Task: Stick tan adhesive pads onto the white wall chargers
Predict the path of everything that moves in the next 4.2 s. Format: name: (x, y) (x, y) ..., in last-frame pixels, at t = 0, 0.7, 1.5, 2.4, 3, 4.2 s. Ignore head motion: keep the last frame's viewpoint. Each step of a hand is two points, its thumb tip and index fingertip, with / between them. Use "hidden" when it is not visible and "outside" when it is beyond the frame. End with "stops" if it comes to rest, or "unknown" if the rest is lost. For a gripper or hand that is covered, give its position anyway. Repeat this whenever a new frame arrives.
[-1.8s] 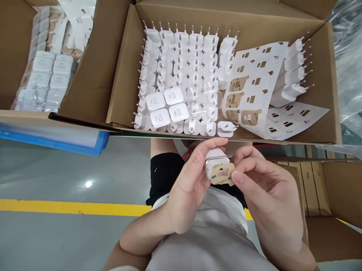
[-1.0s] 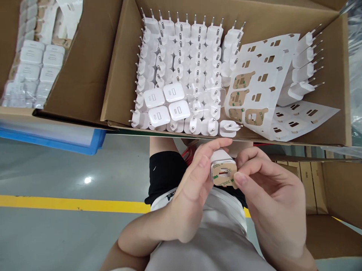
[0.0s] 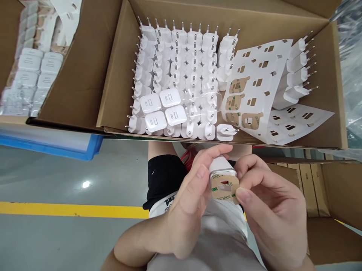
left hand: (207, 157)/(233, 150) (211, 157)/(232, 151) (208, 157)/(233, 151) (209, 156)/(231, 150) (209, 156)/(229, 151) (220, 166)/(231, 164)

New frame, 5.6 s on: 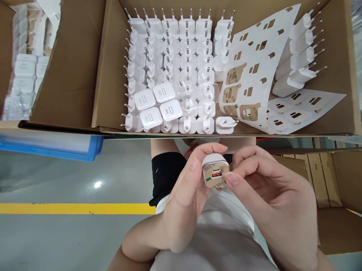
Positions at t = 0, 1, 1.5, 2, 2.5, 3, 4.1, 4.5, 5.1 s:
white wall charger: (215, 166) (217, 165) (216, 171) (221, 177) (222, 183) (222, 182) (227, 182) (232, 186) (232, 197)
tan adhesive pad: (217, 174) (218, 173) (221, 179) (222, 184) (217, 188) (222, 183) (231, 182) (236, 190) (235, 198)
left hand: (199, 149)/(225, 152) (209, 149)/(226, 151) (216, 161)/(227, 159) (213, 162)/(232, 162) (230, 181)/(237, 170) (237, 188)/(240, 166) (236, 186)/(242, 162) (237, 187)/(249, 171) (277, 238)/(255, 195)
right hand: (224, 171)/(229, 189) (226, 172)/(232, 191) (248, 177)/(235, 190) (219, 199)/(220, 164) (227, 192)/(219, 173) (223, 194)/(226, 174) (249, 201)/(247, 221) (240, 207)/(252, 220) (238, 210)/(250, 224)

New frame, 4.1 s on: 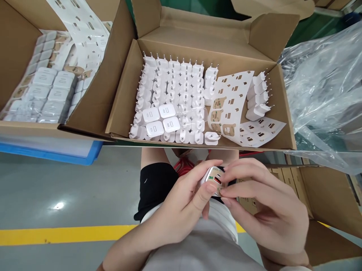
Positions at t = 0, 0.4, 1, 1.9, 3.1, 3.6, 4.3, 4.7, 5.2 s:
white wall charger: (212, 179) (215, 183) (215, 189) (210, 193) (208, 190) stops
tan adhesive pad: (215, 180) (218, 184) (217, 189) (212, 194) (210, 191) stops
left hand: (217, 178)/(224, 166) (218, 179)/(229, 174) (240, 207)/(231, 189) (222, 222)/(220, 200) (223, 204)/(222, 193) (218, 207)/(220, 195) (223, 212)/(219, 195) (218, 206)/(221, 193) (231, 219)/(222, 195)
right hand: (227, 193)/(224, 202) (220, 195)/(227, 202) (219, 198)/(226, 205) (220, 199)/(224, 209) (220, 199)/(222, 214) (221, 196)/(224, 210) (221, 197)/(225, 211) (218, 199)/(224, 210) (218, 201)/(226, 213)

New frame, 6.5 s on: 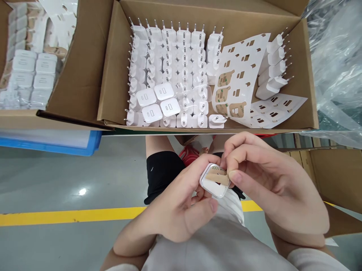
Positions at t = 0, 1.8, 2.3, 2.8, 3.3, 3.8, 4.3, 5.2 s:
white wall charger: (213, 180) (167, 172) (180, 166) (188, 173) (167, 172) (109, 188) (98, 163) (158, 206)
clear plastic sheet of white faceplates: (167, 101) (167, 101) (167, 101) (167, 101) (167, 101) (167, 101) (158, 96) (205, 183)
white charger faceplate: (146, 97) (146, 97) (146, 97) (146, 97) (146, 97) (146, 97) (142, 70) (204, 150)
left hand: (226, 199)/(230, 176) (173, 180)/(174, 165) (183, 187)/(187, 155) (197, 194)/(196, 159) (181, 193)/(180, 160) (94, 196)/(134, 168) (129, 151)/(121, 144) (193, 207)/(197, 165)

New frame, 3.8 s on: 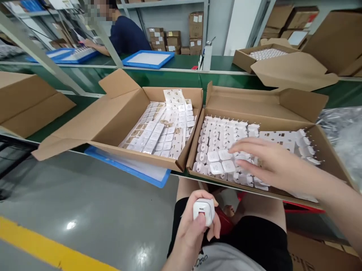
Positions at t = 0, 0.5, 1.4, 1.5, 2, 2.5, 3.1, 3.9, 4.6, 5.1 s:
white wall charger: (204, 212) (195, 191) (244, 239) (246, 244) (250, 226) (251, 225) (250, 223) (220, 159) (250, 202) (252, 210)
clear plastic sheet of white faceplates: (226, 162) (231, 155) (275, 233) (280, 239) (282, 227) (285, 228) (286, 226) (233, 148) stops
white charger faceplate: (213, 156) (227, 142) (272, 202) (278, 206) (278, 198) (280, 191) (286, 184) (307, 191) (280, 212) (277, 216)
left hand: (207, 213)/(212, 202) (219, 188)/(207, 182) (272, 251)/(268, 213) (271, 255)/(267, 216) (285, 239)/(273, 214) (286, 236)/(273, 213) (284, 234)/(269, 211) (240, 162)/(235, 153) (276, 209)/(271, 202) (269, 209)/(269, 210)
right hand: (241, 164)/(232, 160) (229, 149)/(226, 146) (270, 209)/(272, 205) (274, 211)/(278, 211) (281, 193)/(289, 205) (287, 184)/(295, 198) (297, 175)/(298, 189) (312, 200)/(326, 195) (291, 229)/(294, 220) (285, 219)/(292, 228)

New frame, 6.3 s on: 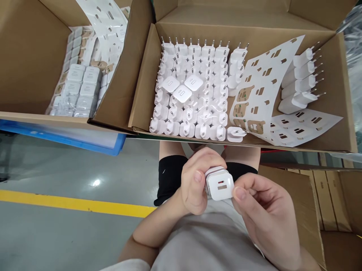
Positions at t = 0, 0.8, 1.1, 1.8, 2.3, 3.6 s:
white wall charger: (214, 179) (216, 181) (218, 181) (217, 183) (218, 184) (219, 194)
white charger faceplate: (221, 185) (221, 189) (221, 190) (220, 190) (221, 190) (220, 200)
left hand: (202, 169)/(229, 176) (205, 176)/(231, 181) (208, 178)/(232, 181) (222, 186)/(231, 181) (221, 190)/(231, 183) (220, 192)/(233, 196)
right hand: (232, 183)/(232, 204) (229, 184)/(233, 205) (228, 186)/(234, 207) (218, 190)/(241, 209) (218, 195)/(242, 207) (227, 204)/(225, 192)

